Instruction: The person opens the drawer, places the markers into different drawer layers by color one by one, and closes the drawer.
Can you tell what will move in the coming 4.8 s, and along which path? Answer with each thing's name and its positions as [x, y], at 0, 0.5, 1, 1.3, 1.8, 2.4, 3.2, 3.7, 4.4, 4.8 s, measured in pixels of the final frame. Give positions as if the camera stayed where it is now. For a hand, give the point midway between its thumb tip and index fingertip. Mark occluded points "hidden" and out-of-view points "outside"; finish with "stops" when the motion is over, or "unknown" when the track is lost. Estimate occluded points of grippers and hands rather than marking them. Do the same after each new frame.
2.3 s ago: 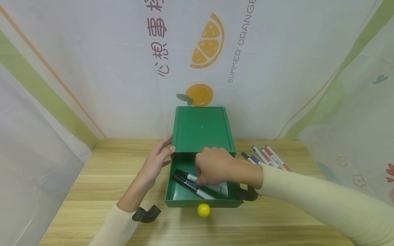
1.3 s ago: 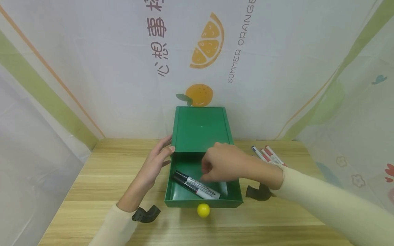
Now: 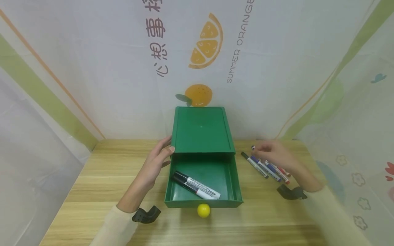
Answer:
white marker with black cap: [255, 165] [255, 165] [255, 165] [254, 165] [253, 166] [255, 161] [253, 152] [247, 150] [227, 157] [216, 163]
right hand: [250, 154] [253, 160] [253, 165] [252, 167] [250, 168] [253, 163] [252, 156] [247, 154] [229, 162] [218, 167]

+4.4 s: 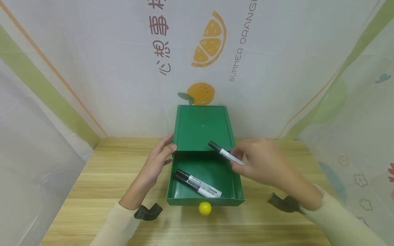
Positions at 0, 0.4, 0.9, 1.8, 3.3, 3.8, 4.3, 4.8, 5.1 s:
white marker with black cap: [229, 156] [218, 161] [208, 168] [204, 178] [206, 180] stops
right hand: [231, 161] [220, 166] [207, 171] [203, 180] [216, 172] [234, 182] [241, 201] [242, 202] [241, 198]

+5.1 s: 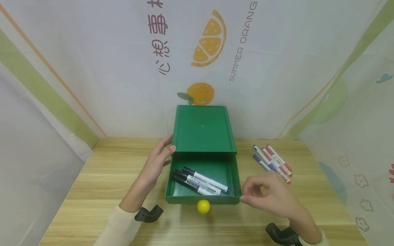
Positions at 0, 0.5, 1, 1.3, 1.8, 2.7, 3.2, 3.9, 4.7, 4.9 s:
green drawer with yellow knob: [203, 178] [204, 170] [204, 162] [204, 160] stops
right hand: [240, 199] [238, 180] [235, 164] [234, 159] [232, 157] [214, 175] [199, 178] [201, 182] [231, 167] [229, 167]

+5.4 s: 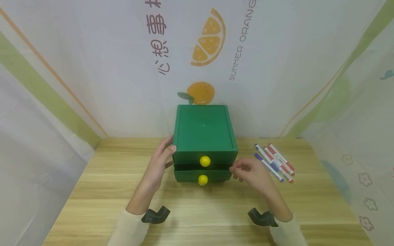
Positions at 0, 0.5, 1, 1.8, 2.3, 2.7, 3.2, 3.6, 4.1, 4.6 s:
green drawer with yellow knob: [203, 174] [203, 177] [204, 182] [203, 187] [204, 188] [204, 192] stops
right hand: [228, 171] [229, 181] [232, 191] [233, 196] [232, 194] [233, 200] [247, 181] [266, 169] [274, 174] [272, 176]

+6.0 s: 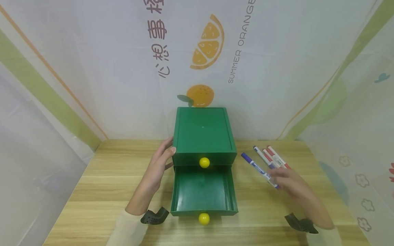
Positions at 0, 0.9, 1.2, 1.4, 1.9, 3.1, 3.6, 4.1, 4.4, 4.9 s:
white marker with bright blue cap: [260, 171] [227, 181] [213, 183] [205, 184] [198, 188] [193, 196] stops
right hand: [267, 180] [239, 190] [225, 190] [216, 190] [205, 193] [198, 203] [198, 203] [206, 199] [220, 191] [248, 167]

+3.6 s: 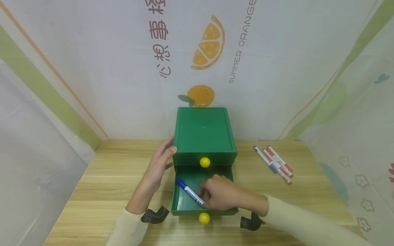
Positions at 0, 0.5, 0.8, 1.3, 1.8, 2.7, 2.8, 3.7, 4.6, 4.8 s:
white marker with dark blue ends: [266, 160] [266, 160] [266, 160] [266, 160] [266, 160] [265, 159] [265, 159] [262, 160] [255, 160] [254, 159]
right hand: [199, 203] [206, 198] [221, 190] [249, 167] [263, 155] [270, 161] [270, 163] [264, 167] [259, 167] [259, 166]

